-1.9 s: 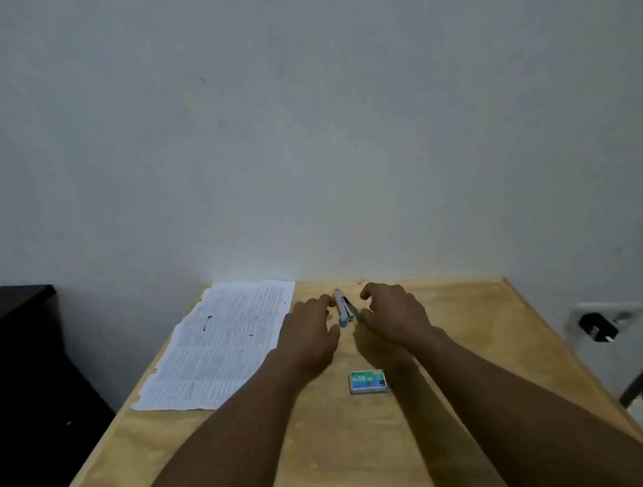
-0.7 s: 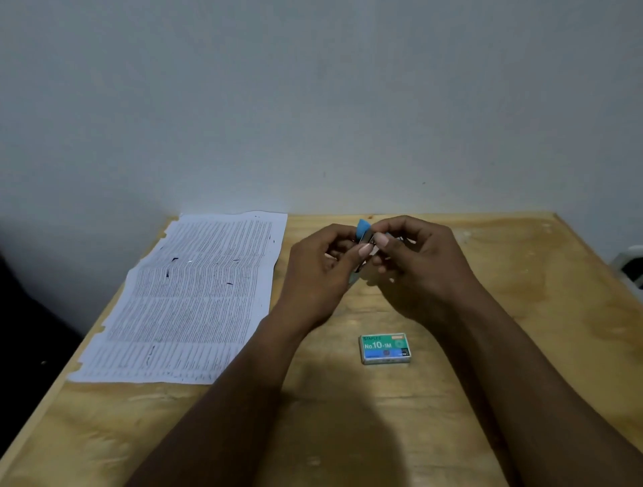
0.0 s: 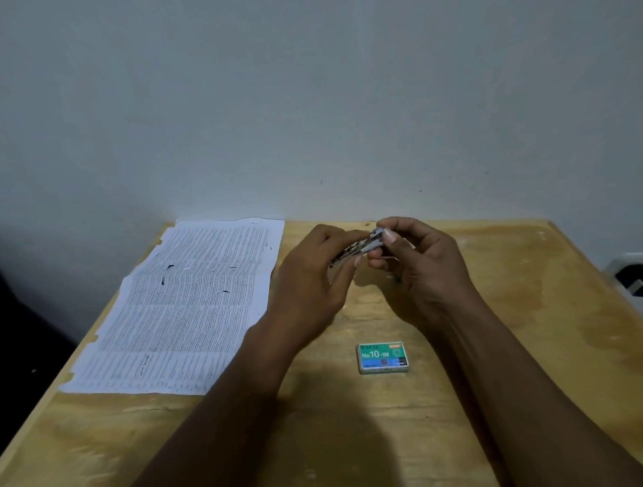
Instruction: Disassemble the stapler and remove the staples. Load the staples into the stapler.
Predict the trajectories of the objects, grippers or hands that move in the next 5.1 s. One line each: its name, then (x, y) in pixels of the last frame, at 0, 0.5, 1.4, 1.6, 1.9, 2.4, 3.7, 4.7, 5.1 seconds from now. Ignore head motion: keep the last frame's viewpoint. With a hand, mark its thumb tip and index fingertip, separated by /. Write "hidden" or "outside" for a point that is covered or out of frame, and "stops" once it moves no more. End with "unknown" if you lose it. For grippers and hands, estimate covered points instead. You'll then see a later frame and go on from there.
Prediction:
silver stapler with blue tips: (358, 247) (354, 254) (354, 252) (358, 256) (363, 243) (391, 234) (321, 296) (329, 293) (337, 289)
green and blue staple box: (383, 357) (383, 357) (383, 357) (383, 357) (383, 357) (383, 357) (379, 350) (367, 348) (354, 344)
left hand: (356, 256)/(362, 230) (353, 256)/(364, 240) (352, 259)/(350, 253) (358, 264)/(357, 254) (353, 257)/(354, 246) (360, 226)/(360, 235) (376, 367)/(376, 331) (337, 305)/(339, 272) (335, 284)/(334, 266)
right hand: (386, 235)/(378, 229) (378, 244)/(370, 236) (388, 238)/(382, 229) (390, 241)/(391, 229) (390, 233)/(395, 218) (401, 222)/(382, 220) (377, 360)/(384, 334) (361, 341)/(353, 339) (357, 341)/(343, 335)

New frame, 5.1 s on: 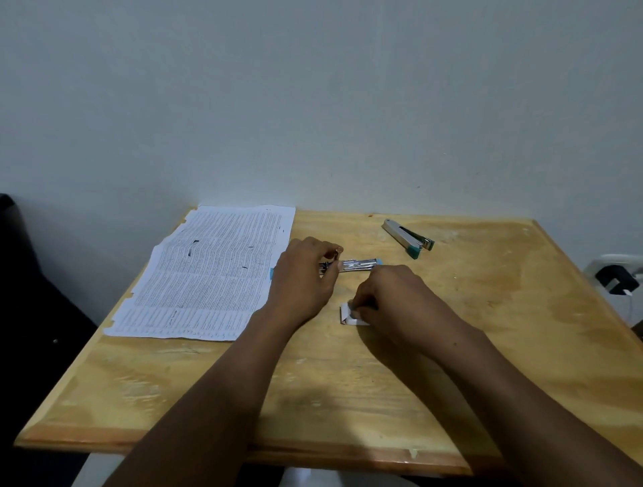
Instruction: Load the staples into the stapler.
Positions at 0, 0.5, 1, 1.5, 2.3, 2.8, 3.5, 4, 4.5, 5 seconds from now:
silver stapler with blue tips: (342, 266) (345, 267) (345, 267) (344, 267) (342, 268) (337, 268) (352, 267) (356, 268) (351, 251) (356, 240)
green and blue staple box: (355, 314) (354, 316) (364, 316) (367, 316) (372, 312) stops
strip of staples: hidden hidden (353, 310) (352, 311) (359, 251) (347, 267) hidden hidden hidden hidden
left hand: (340, 261)/(340, 246) (339, 262)/(337, 251) (338, 261)/(337, 251) (338, 261)/(337, 251) (340, 263)/(337, 249) (339, 263)/(336, 248) (340, 265)/(347, 254) (340, 270)/(346, 260) (328, 249)/(329, 241) (345, 252)/(339, 234)
right hand: (358, 307)/(346, 304) (352, 310)/(350, 314) (355, 301)/(349, 301) (356, 307)/(348, 302) (357, 252)/(355, 242) (345, 264)/(345, 249) (379, 254)/(362, 243) (359, 268)/(355, 253) (365, 248)/(368, 234) (376, 225)/(369, 222)

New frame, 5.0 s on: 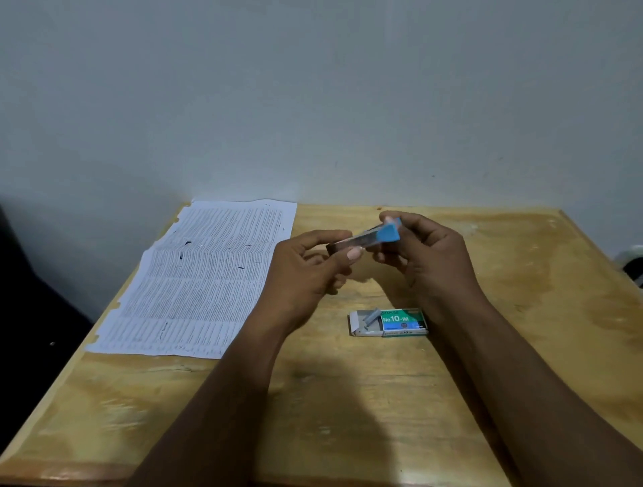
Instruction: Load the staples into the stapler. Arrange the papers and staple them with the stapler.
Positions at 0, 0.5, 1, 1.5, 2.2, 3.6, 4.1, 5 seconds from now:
silver stapler with blue tips: (366, 239) (367, 243) (390, 239) (407, 247) (384, 250) hidden hidden hidden
printed white paper: (203, 276) (203, 276) (203, 276) (221, 273) (298, 215) (300, 256) (304, 249) (278, 199)
left hand: (354, 253)/(347, 232) (366, 259)/(354, 248) (308, 249)/(265, 233) (292, 221)/(292, 233) (226, 198)/(241, 204) (222, 222)/(230, 220) (244, 220)/(238, 211) (266, 218)/(264, 210)
right hand: (389, 222)/(380, 219) (379, 223)/(379, 225) (409, 204)/(398, 215) (413, 206)/(400, 214) (349, 212)/(349, 218) (376, 206)/(361, 221) (358, 205)/(366, 185) (329, 221)/(329, 212)

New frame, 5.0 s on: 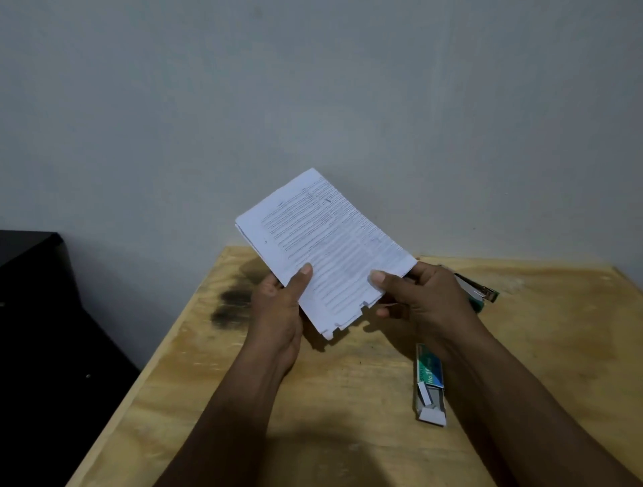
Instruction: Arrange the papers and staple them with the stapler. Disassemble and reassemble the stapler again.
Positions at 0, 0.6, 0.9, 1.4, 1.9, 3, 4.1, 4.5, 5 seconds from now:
silver stapler with blue tips: hidden hidden (423, 303) (417, 292) (402, 303) (383, 293) (411, 306) stops
silver stapler with green tips: (473, 291) (473, 291) (473, 291) (473, 291) (473, 291) (473, 291) (450, 279) (453, 274) (438, 277)
printed white paper: (323, 251) (322, 248) (289, 248) (311, 258) (309, 244) (321, 253) (293, 298) (282, 298) (282, 298)
left hand: (312, 269)/(308, 260) (317, 267)/(310, 254) (285, 261)/(275, 256) (315, 272)/(296, 250) (311, 269)/(291, 243) (304, 259)/(296, 246) (294, 299)/(296, 282) (349, 288)/(344, 261) (420, 287)/(419, 276)
right hand: (375, 276)/(374, 266) (395, 257)/(384, 265) (421, 278)/(429, 282) (405, 277)/(412, 289) (391, 276)/(377, 304) (381, 276)/(371, 278) (426, 281)/(447, 273) (466, 275)/(464, 276) (440, 255)/(424, 273)

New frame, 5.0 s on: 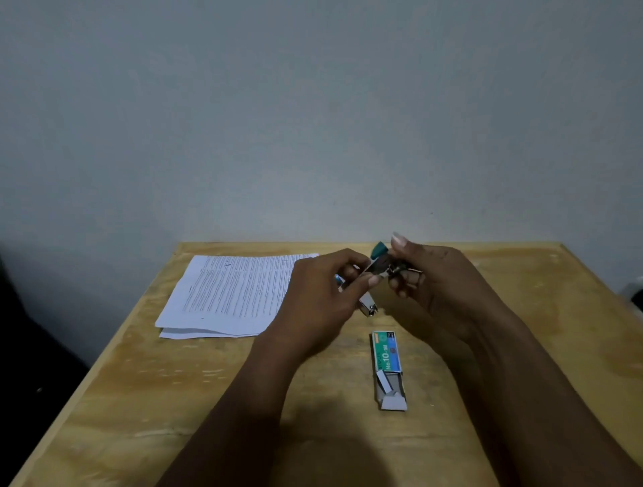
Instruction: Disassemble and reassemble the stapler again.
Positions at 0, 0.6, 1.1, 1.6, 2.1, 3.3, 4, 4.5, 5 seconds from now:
silver stapler with green tips: (380, 265) (339, 264) (354, 270) (358, 271) (358, 272) (359, 276) (360, 266) (391, 245) (339, 273)
left hand: (374, 276)/(374, 264) (315, 231)/(317, 233) (357, 275)/(364, 256) (352, 276)/(369, 248) (355, 271)/(342, 269) (361, 281)/(357, 273) (358, 275)/(352, 266) (366, 236)/(366, 247) (339, 273)/(334, 274)
right hand: (391, 241)/(377, 261) (398, 246)/(388, 243) (387, 254)/(378, 249) (380, 257)/(369, 253) (383, 257)/(374, 253) (403, 255)/(389, 250) (394, 254)/(393, 236) (409, 237)/(386, 237) (378, 282)/(371, 289)

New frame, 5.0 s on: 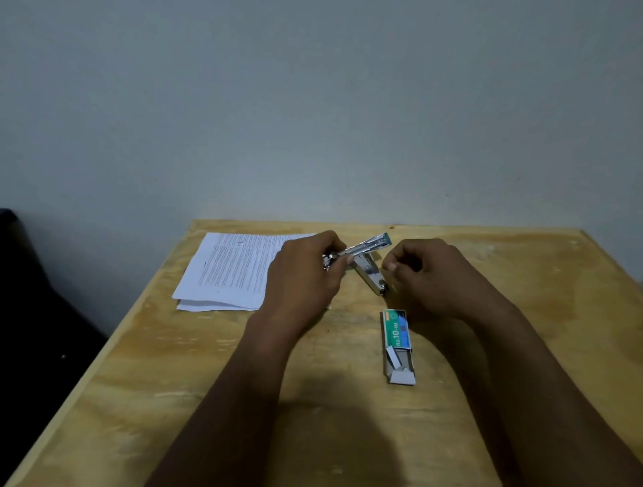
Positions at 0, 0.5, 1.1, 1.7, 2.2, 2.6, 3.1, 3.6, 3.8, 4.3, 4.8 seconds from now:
silver stapler with green tips: (352, 251) (342, 268) (346, 270) (349, 280) (350, 281) (351, 283) (355, 268) (363, 261) (360, 259) (363, 256) (368, 262)
strip of staples: (393, 357) (395, 361) (375, 316) (357, 278) (357, 279) (357, 282) hidden hidden hidden hidden hidden
left hand: (351, 252)/(347, 253) (340, 268)/(336, 271) (344, 271)/(338, 273) (348, 282)/(349, 277) (348, 281)/(351, 278) (349, 282)/(351, 278) (347, 272)/(346, 264) (348, 268)/(355, 257) (354, 270)/(353, 257) (355, 257)/(355, 246) (362, 265)/(361, 251)
right hand: (391, 262)/(383, 268) (392, 358)/(381, 335) (373, 329)/(375, 322) (359, 277)/(357, 275) (362, 275)/(355, 274) (363, 281)/(352, 277) (402, 254)/(387, 249) (390, 239)/(383, 238) (388, 235)/(380, 234) (392, 235)/(383, 239) (384, 253)/(372, 249)

